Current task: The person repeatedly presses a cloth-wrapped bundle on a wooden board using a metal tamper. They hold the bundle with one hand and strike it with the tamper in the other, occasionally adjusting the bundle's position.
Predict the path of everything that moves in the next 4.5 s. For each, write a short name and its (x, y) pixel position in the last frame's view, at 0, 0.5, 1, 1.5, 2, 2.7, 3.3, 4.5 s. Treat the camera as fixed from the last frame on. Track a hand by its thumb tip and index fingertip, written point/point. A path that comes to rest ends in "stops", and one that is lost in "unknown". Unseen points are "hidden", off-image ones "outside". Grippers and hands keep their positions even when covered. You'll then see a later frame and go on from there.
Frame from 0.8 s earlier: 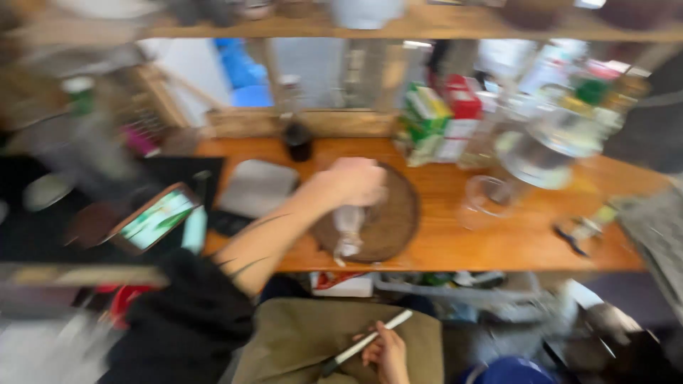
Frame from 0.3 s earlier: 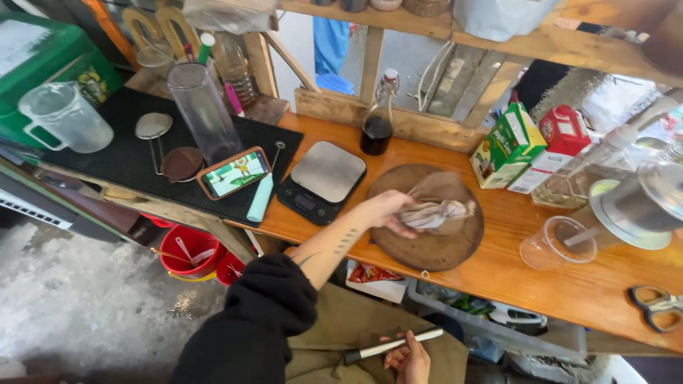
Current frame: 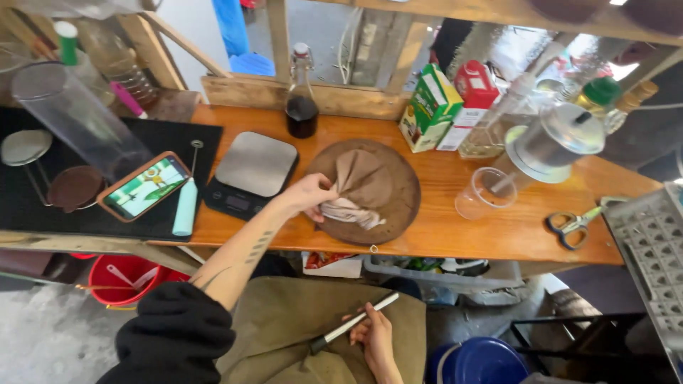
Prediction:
brown cloth bundle: (360, 187) (354, 188) (354, 188) (351, 191) (347, 186) (343, 189) (347, 192) (348, 189)
metal tamper with black tip: (354, 322) (362, 321) (463, 219) (396, 175) (389, 184) (417, 183) (412, 189) (419, 160)
left hand: (338, 196)/(332, 188) (335, 193)/(322, 202) (333, 205)/(324, 194) (330, 210)/(321, 203) (320, 203)/(315, 197) stops
right hand: (367, 304)/(361, 313) (379, 304)/(369, 313) (483, 207)/(469, 205) (389, 164)/(387, 163) (385, 181)/(389, 179) (411, 173)/(409, 173) (419, 177)/(420, 176) (416, 148)/(421, 154)

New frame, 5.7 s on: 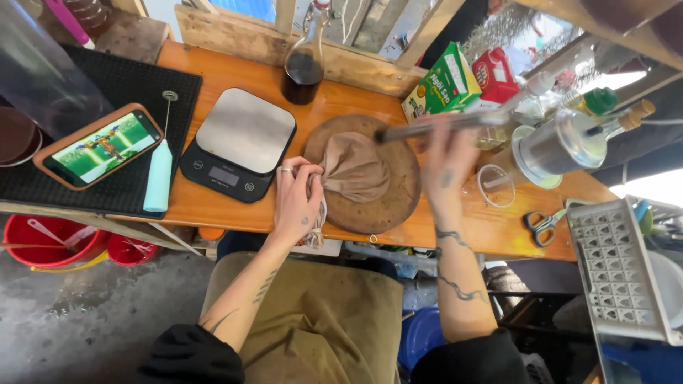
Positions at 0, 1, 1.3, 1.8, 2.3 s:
metal tamper with black tip: (441, 127) (453, 140) (459, 135) (450, 146) (453, 154)
right hand: (446, 114)/(445, 114) (441, 133)/(443, 136) (442, 130)/(439, 135) (443, 140)/(444, 144) (447, 145)/(447, 149)

